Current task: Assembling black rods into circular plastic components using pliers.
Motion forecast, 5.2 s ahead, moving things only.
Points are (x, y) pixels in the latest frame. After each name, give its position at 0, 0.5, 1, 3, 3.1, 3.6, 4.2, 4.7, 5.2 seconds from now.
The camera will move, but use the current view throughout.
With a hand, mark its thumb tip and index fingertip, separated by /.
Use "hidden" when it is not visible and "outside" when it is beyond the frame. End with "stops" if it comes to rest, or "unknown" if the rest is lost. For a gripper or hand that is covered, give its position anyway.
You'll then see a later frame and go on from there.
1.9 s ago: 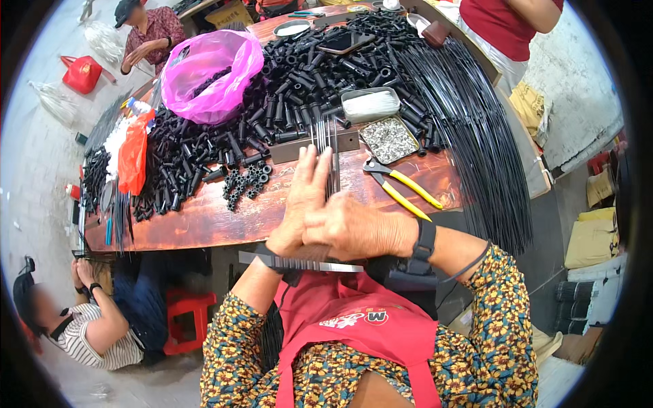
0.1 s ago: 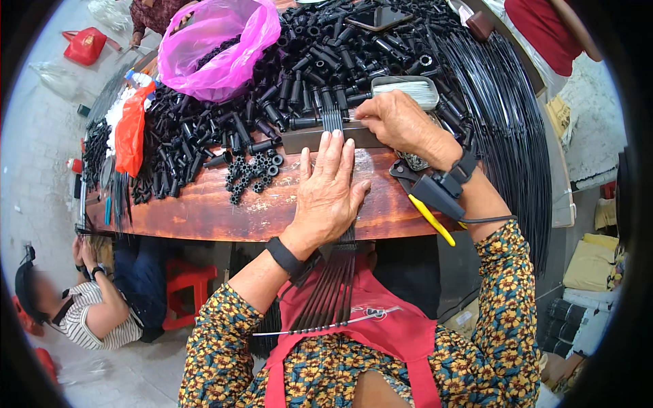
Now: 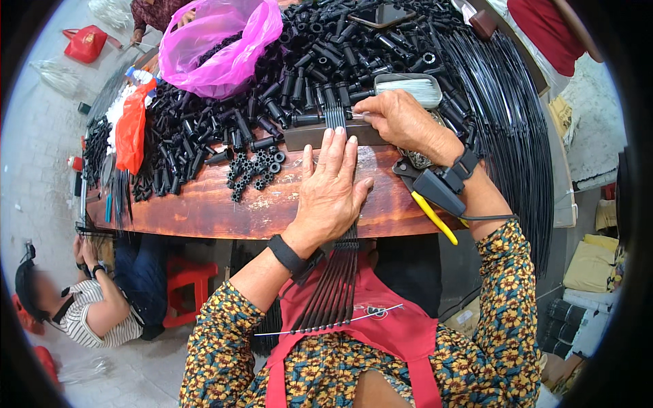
long silver guide rod: (329, 325) hidden hidden hidden hidden hidden hidden (330, 305) hidden
short thin silver wire: (347, 108) (345, 109) (347, 108) (348, 108) (347, 108) (342, 108) (330, 108) (333, 112) hidden
right hand: (369, 116)/(359, 106) (371, 114)/(358, 106) (375, 116)/(364, 107) (385, 117)/(365, 109) (384, 118)/(365, 106) (381, 105)/(375, 105) (360, 104)/(350, 102) (421, 84)/(417, 80) (418, 81)/(418, 79)

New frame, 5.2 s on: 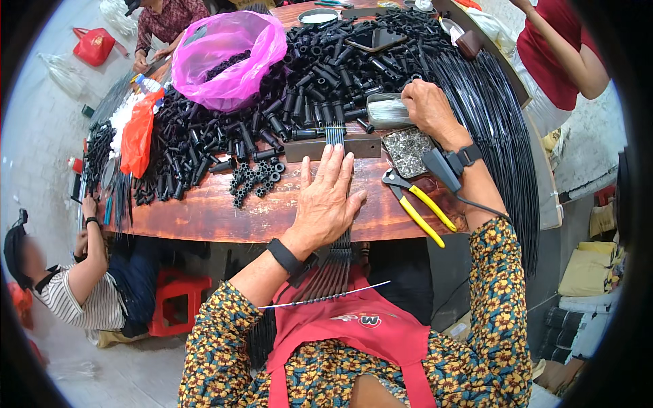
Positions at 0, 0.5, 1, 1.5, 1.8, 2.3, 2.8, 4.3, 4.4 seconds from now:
short thin silver wire: (396, 100) (343, 124) (341, 124) (339, 125) (339, 124) (338, 124) (335, 124) (330, 127) (330, 127)
right hand: (406, 100)/(406, 98) (373, 132)/(359, 124) (373, 133)/(354, 124) (374, 130)/(353, 124) (374, 128)/(353, 122) (369, 123)/(361, 122) (365, 127)/(356, 124) (358, 120)/(348, 117) (357, 120)/(347, 117)

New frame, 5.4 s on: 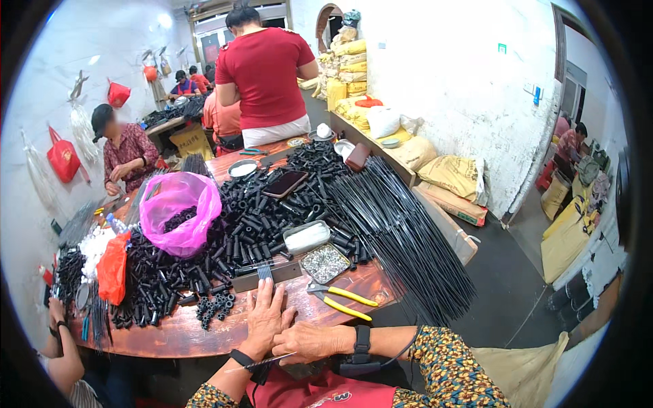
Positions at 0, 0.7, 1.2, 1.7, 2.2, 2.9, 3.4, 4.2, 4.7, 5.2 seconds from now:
bundle of black umbrella ribs: (273, 342) (289, 251) (299, 314) (265, 340) (253, 340) (314, 334) (280, 323) (274, 352) (302, 394) (305, 393)
short thin silver wire: (262, 267) hidden hidden hidden hidden hidden hidden hidden (270, 346) (273, 341)
left hand: (293, 311)/(280, 286) (266, 280)/(276, 271) (314, 331)/(321, 327) (206, 309)/(220, 308) (239, 330)/(248, 317) (282, 361)/(274, 338) (318, 387)/(322, 378) (208, 290)/(207, 265) (199, 406)/(224, 346) (255, 340)/(259, 338)
right hand: (286, 364)/(278, 353) (277, 305)/(280, 301) (280, 260)/(289, 260) (307, 339)/(295, 325) (283, 315)/(274, 305) (305, 292)/(309, 287) (279, 357)/(280, 341) (266, 367)/(263, 365) (272, 366)/(279, 375) (271, 359)/(278, 370)

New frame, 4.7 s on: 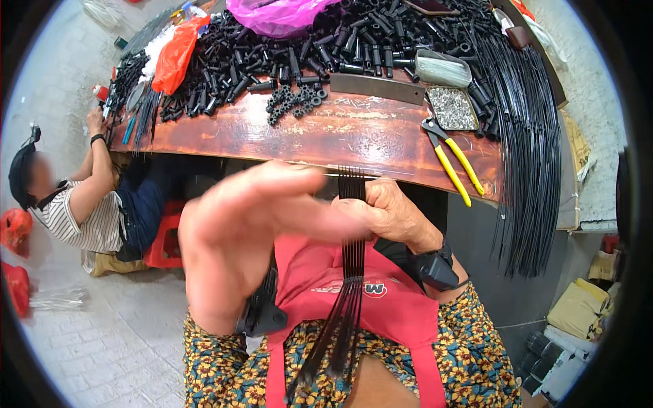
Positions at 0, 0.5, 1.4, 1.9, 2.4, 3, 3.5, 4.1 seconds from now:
bundle of black umbrella ribs: (353, 260) (358, 260) (361, 254) (361, 243) (360, 245) (361, 239) (358, 236) (356, 237)
short thin silver wire: (349, 176) (358, 171) (361, 165) (361, 159) (361, 160) (365, 158) stops
short thin silver wire: (351, 168) (360, 163) (362, 157) (361, 150) (362, 151) (366, 149) stops
left hand: (196, 285)/(305, 150) (335, 161)/(340, 160) (346, 169)/(350, 168) (346, 160)/(349, 161) (342, 160)/(345, 158) (341, 147)/(342, 145) (291, 117)/(298, 117) (238, 97)/(237, 91)
right hand: (339, 206)/(338, 220) (343, 195)/(341, 212) (348, 184)/(343, 203) (347, 176)/(341, 192) (348, 179)/(341, 190) (354, 177)/(345, 176) (357, 178)/(348, 186) (356, 179)/(350, 191)

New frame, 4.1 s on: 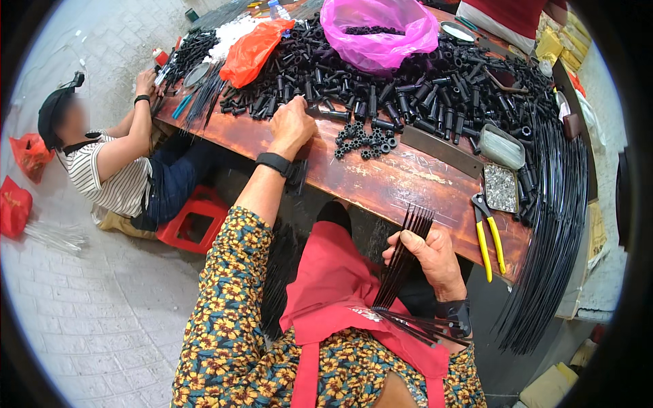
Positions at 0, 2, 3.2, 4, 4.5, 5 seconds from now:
black plastic notched cap: (302, 102) (301, 142) (393, 197) stops
black plastic runner tube: hidden (284, 125) (365, 198) stops
left hand: (304, 115)/(304, 108) (297, 134)/(299, 123) (388, 194)/(397, 175) stops

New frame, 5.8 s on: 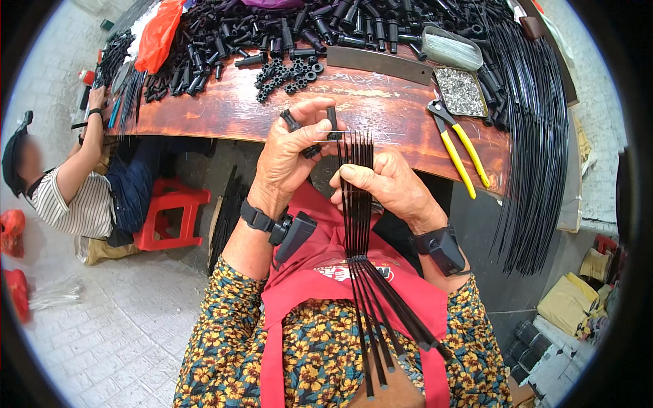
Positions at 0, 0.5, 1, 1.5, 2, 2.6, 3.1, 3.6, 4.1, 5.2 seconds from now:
bundle of black umbrella ribs: (357, 241) (358, 240) (359, 239) (360, 220) (363, 234) (362, 235) (366, 233) (369, 231) (367, 230) (359, 239)
black plastic notched cap: (333, 123) (337, 124) (337, 123) (331, 118) (336, 122) (332, 121) (335, 123) (333, 131) (339, 130) (354, 127)
black plastic runner tube: (299, 133) (303, 132) (300, 147) (300, 140) (306, 152) (303, 152) (311, 153) (305, 153) (307, 154) (314, 159)
left hand: (323, 126)/(329, 103) (324, 128)/(330, 105) (327, 137)/(330, 110) (330, 124)/(329, 116) (328, 130)/(328, 120) (320, 128)/(324, 121) (323, 131)/(335, 124) (322, 134)/(323, 108) (328, 136)/(327, 108) (342, 151)/(343, 117)
right hand: (344, 168)/(337, 185) (345, 167)/(337, 185) (344, 161)/(335, 174) (343, 156)/(344, 169) (346, 158)/(344, 169) (344, 157)/(344, 174) (350, 157)/(345, 166) (348, 166)/(346, 174) (356, 157)/(352, 168) (358, 159)/(345, 137)

